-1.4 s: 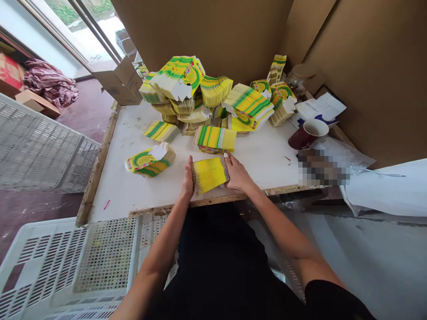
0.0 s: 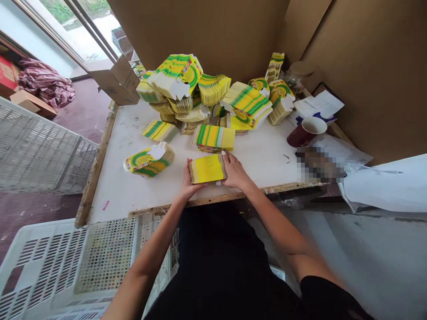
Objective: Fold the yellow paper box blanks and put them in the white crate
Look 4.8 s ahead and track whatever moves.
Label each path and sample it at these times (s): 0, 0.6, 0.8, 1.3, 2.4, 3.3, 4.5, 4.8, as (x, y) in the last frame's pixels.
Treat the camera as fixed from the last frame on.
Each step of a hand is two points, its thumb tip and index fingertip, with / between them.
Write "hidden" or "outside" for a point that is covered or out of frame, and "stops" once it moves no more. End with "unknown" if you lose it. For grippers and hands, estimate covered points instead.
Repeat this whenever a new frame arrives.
stack of yellow paper box blanks: (207, 169) (209, 169) (209, 169) (215, 167) (217, 166) (216, 166) (215, 171) (211, 171)
left hand: (208, 182)/(190, 157) (206, 188)/(200, 160) (209, 190)/(207, 160) (212, 182)/(208, 159) (211, 181)/(206, 159) (212, 180)/(204, 158) (220, 177)/(205, 161) (215, 177)/(201, 161)
right hand: (218, 183)/(218, 153) (218, 182)/(219, 156) (219, 183)/(218, 158) (233, 176)/(230, 163) (236, 181)/(231, 180) (222, 182)/(222, 175) (231, 185)/(229, 183) (229, 192)/(229, 191)

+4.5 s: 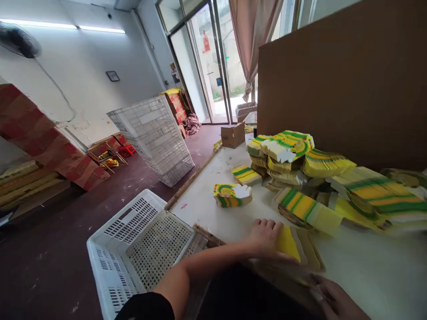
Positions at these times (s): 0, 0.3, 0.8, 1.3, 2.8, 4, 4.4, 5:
stack of yellow paper box blanks: (292, 249) (287, 244) (287, 246) (287, 246) (282, 245) (277, 250) (281, 252) (288, 237)
left hand: (298, 262)/(281, 227) (291, 256)/(276, 224) (290, 256)/(276, 224) (291, 256)/(276, 224) (287, 244)/(270, 221) (288, 247)/(268, 220) (288, 251)/(276, 227) unknown
right hand: (314, 287)/(310, 282) (309, 295)/(308, 293) (327, 282)/(308, 266) (322, 277)/(312, 276) (305, 259)/(297, 253) (305, 261)/(300, 256) (302, 259)/(301, 255) (295, 269)/(294, 259)

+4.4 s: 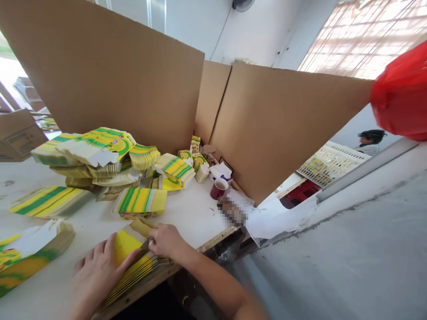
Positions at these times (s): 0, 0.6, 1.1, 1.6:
stack of yellow paper box blanks: (131, 256) (139, 233) (134, 252) (130, 260)
right hand: (149, 244)/(150, 239) (149, 255)/(148, 246) (145, 255)/(147, 248) (166, 256)/(156, 258)

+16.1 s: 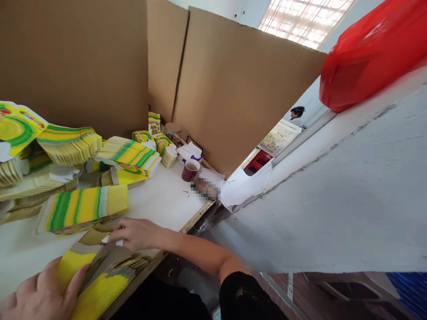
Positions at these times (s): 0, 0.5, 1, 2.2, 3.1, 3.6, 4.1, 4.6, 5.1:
right hand: (120, 240)/(107, 242) (117, 244)/(112, 246) (114, 239)/(106, 244) (110, 241)/(104, 249) (123, 232)/(109, 243) (110, 239)/(105, 244) (86, 257)/(87, 265) (123, 253)/(118, 264) (118, 234)/(99, 237)

